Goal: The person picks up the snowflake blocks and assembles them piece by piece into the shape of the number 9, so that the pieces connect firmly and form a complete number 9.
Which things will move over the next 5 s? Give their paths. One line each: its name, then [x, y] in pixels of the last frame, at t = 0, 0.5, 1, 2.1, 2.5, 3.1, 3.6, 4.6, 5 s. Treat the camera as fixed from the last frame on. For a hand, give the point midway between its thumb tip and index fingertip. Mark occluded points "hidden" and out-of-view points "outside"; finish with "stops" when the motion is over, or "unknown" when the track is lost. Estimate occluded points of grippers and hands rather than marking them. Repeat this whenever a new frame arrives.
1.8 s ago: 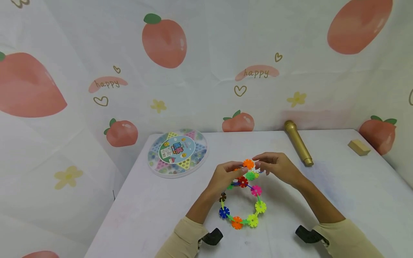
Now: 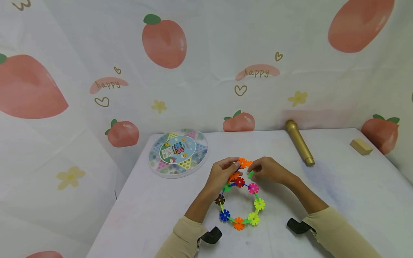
green snowflake block: [250, 175] [251, 171] [254, 163] [251, 161] [251, 160] [250, 163] [250, 163] hidden hidden
right hand: [248, 177] [250, 172] [252, 165] [251, 164] [251, 163] [250, 165] stops

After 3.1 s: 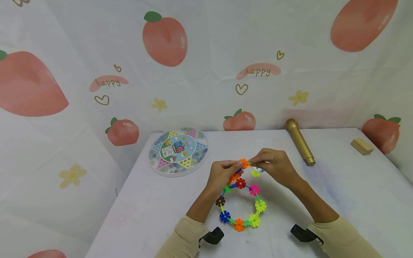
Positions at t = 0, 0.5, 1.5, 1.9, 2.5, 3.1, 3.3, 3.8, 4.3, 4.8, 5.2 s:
orange snowflake block: [244, 163] [244, 164] [244, 166] [244, 166] [243, 163] [242, 162] [239, 162] [237, 162] [235, 162] stops
green snowflake block: [251, 162] [251, 162] hidden hidden [250, 162] [249, 161] [249, 161] [246, 162] [245, 162] stops

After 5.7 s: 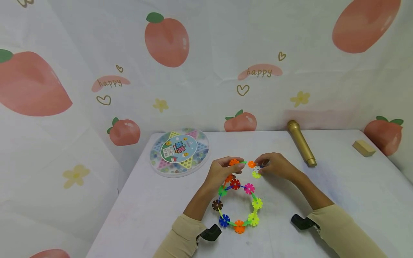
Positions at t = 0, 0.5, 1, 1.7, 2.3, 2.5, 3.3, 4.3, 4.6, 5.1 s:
orange snowflake block: [234, 163] [234, 163] [234, 163] [233, 162] [235, 163] [235, 163] [235, 164] [230, 164] [226, 163] [224, 162]
white snowflake block: [257, 169] [258, 169] [255, 166] [251, 162] [251, 163] [251, 162] [249, 163] [245, 162] [237, 160] [235, 158]
left hand: [242, 163] [243, 163] [242, 163] [241, 163] [242, 164] [243, 164] [243, 165] [242, 162] [238, 160] [236, 158]
right hand: [255, 169] [256, 171] [253, 168] [250, 161] [251, 161] [251, 161] [250, 163] [246, 164] [248, 166] [253, 169]

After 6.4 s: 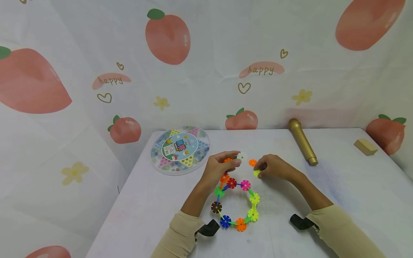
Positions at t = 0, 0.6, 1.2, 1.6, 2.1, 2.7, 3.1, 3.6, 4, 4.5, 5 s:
yellow snowflake block: [257, 173] [258, 173] [258, 173] [260, 172] [256, 163] [255, 154] [254, 153] [254, 153] [252, 154] [252, 156] [250, 157]
right hand: [255, 175] [255, 176] [256, 176] [258, 176] [253, 164] [255, 155] [255, 154] [255, 153] [253, 155] stops

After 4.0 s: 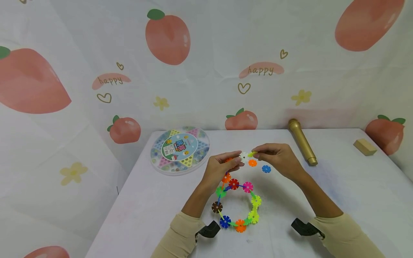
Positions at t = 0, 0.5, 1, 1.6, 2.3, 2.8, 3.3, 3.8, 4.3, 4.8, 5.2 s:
orange snowflake block: [229, 161] [229, 162] [228, 163] [227, 162] [221, 161] [220, 160] [220, 160] hidden hidden hidden hidden
white snowflake block: [243, 157] [243, 158] [242, 159] [241, 158] [233, 156] stops
yellow snowflake block: [252, 154] [251, 156] [250, 157] [248, 158] [240, 154] stops
light blue snowflake block: [267, 169] [267, 169] [267, 169] [267, 169] [267, 169] [267, 169] [265, 168] [267, 168] [264, 166] [256, 163] [254, 158]
right hand: [253, 155] [253, 156] [252, 157] [248, 159] [259, 161] [261, 168] [262, 168] [264, 172] [262, 168] [254, 164] [254, 160]

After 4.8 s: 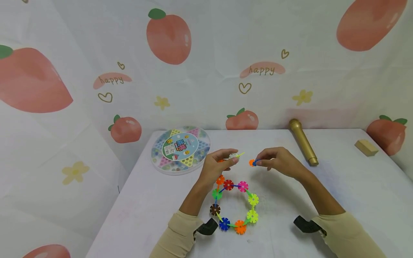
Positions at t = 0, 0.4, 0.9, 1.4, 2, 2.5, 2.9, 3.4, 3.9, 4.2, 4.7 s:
light blue snowflake block: [256, 163] [255, 159] [254, 154] [251, 155] [250, 156] [249, 155] [248, 154] stops
right hand: [255, 164] [255, 160] [254, 154] [251, 155] [250, 156] [249, 156] [250, 156] [252, 156] [253, 159] [252, 160] [251, 163]

